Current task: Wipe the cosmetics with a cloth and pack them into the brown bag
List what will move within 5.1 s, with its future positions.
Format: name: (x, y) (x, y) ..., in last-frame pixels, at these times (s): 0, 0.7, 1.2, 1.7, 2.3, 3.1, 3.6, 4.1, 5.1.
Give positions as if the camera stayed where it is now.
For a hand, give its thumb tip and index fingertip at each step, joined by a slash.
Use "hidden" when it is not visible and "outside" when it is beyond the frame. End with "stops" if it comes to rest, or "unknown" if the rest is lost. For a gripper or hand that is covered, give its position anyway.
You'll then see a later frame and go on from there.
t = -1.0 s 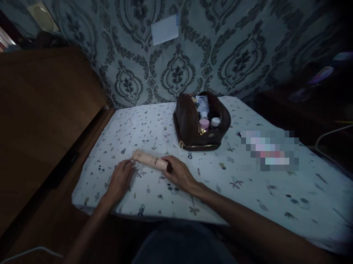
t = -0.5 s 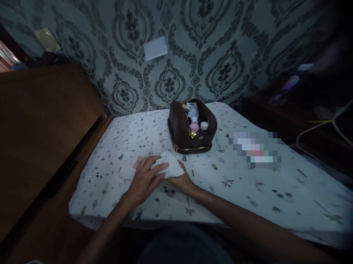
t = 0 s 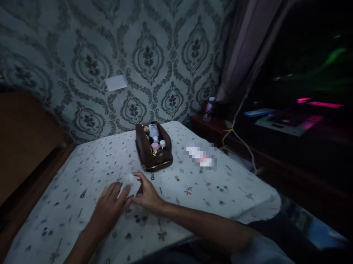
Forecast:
peach cosmetic tube with dark cap: (134, 189) hidden hidden (136, 188) (136, 194) (135, 197) (132, 197) (132, 195) (132, 193)
white wiping cloth: (130, 185) (142, 179) (144, 179) (136, 178) (116, 190) (113, 194) (131, 194) (110, 194) (131, 186)
left hand: (129, 195)/(130, 186) (138, 189)/(146, 179) (138, 190)/(144, 183) (130, 184)/(135, 178) (113, 192)/(118, 187) (110, 203)/(115, 192) (127, 202)/(132, 192) (104, 206)/(111, 191) (124, 198)/(132, 183)
right hand: (128, 201)/(129, 175) (125, 200)/(126, 195) (125, 198)/(124, 191) (130, 196)/(132, 183) (147, 195)/(146, 186) (144, 199)/(146, 193) (144, 197)/(144, 192) (142, 196)/(142, 191) (144, 196)/(144, 194)

